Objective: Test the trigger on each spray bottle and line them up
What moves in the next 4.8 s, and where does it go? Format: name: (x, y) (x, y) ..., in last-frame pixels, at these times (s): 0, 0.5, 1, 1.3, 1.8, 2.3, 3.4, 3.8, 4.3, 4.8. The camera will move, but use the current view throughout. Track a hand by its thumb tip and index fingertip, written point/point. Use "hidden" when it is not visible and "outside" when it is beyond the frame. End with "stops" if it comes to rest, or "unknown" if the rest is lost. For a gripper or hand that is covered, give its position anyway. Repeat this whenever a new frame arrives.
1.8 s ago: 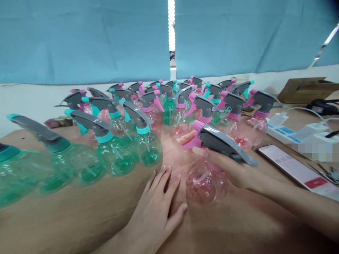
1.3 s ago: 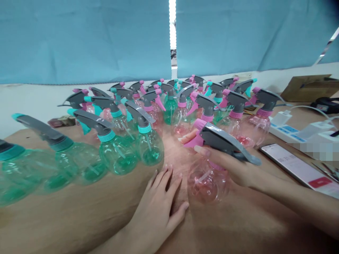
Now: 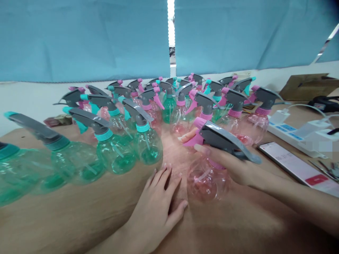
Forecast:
right hand: (196, 149)/(218, 154) (196, 152)/(214, 156) (193, 155)/(204, 160) (196, 156)/(205, 161) (210, 161)/(224, 162) (204, 159)/(217, 160) (197, 156)/(197, 158) (196, 161)/(189, 150) (202, 160)/(219, 162) (201, 160)/(198, 161)

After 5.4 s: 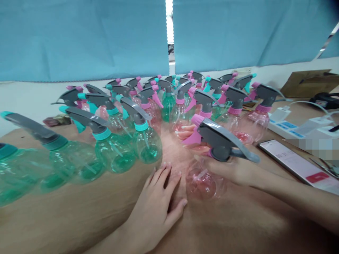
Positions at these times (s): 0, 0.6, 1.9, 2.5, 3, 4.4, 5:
pink spray bottle with grey head: (209, 164) (208, 163) (213, 163) (211, 165) (211, 168) (176, 135) (175, 131)
right hand: (196, 160)/(186, 150) (196, 156)/(191, 151) (202, 159)/(194, 157) (195, 155)/(184, 142) (199, 169)/(201, 152) (177, 145)/(181, 126) (194, 138)/(197, 128)

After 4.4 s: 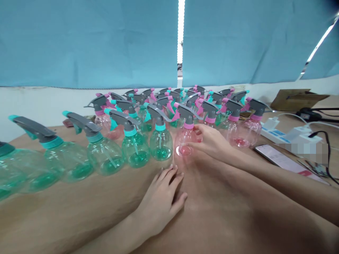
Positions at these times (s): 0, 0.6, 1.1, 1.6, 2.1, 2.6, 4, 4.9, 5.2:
pink spray bottle with grey head: (208, 122) (208, 122) (209, 127) (222, 136) (232, 169) (234, 181) (213, 150) (214, 153) (214, 153)
left hand: (185, 194)/(185, 176) (184, 194)/(184, 176) (183, 190)/(185, 175) (198, 186)/(198, 171) (229, 195)/(213, 154) unknown
right hand: (188, 143)/(191, 129) (203, 137)/(205, 130) (204, 129)/(211, 120) (214, 141)/(226, 138) (228, 185)/(223, 163) (208, 165)/(200, 161) (205, 141)/(209, 145) (203, 147)/(198, 139) (205, 148)/(199, 140)

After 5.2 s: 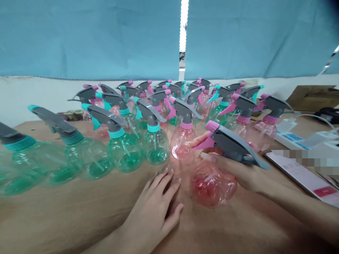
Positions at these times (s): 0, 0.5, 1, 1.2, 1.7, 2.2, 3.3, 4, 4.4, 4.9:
pink spray bottle with grey head: (218, 169) (219, 171) (222, 172) (223, 172) (220, 169) (221, 170) hidden (224, 172) (222, 170) (222, 171)
right hand: (206, 158)/(199, 146) (207, 158)/(205, 158) (211, 155)/(214, 161) (213, 155)/(211, 159) (206, 155)/(203, 154) (203, 156)/(210, 157) unknown

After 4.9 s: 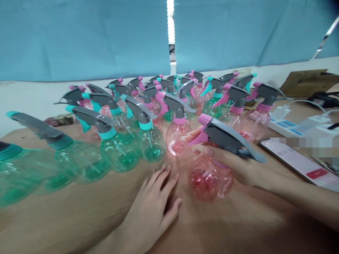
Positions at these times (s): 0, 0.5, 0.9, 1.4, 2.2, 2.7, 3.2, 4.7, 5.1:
pink spray bottle with grey head: (215, 164) (214, 164) (214, 164) (215, 163) (217, 161) (215, 160) (216, 160) (217, 171) (217, 162)

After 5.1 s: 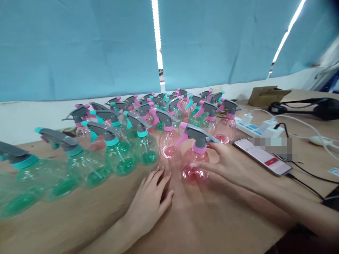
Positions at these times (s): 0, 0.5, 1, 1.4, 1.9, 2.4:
pink spray bottle with grey head: (197, 157) (194, 135) (190, 129) stops
pink spray bottle with grey head: (210, 123) (210, 123) (210, 123) (210, 123) (209, 124) (224, 139)
left hand: (170, 190)/(171, 176) (189, 188)/(191, 173) (197, 183)/(198, 169) (201, 181)/(201, 168) (213, 182)/(215, 170) (215, 177)/(214, 161)
right hand: (194, 163)/(194, 147) (190, 137)/(195, 130) (185, 130)/(192, 120) (207, 128)/(210, 128) (205, 125)/(210, 119) (221, 140)/(227, 133)

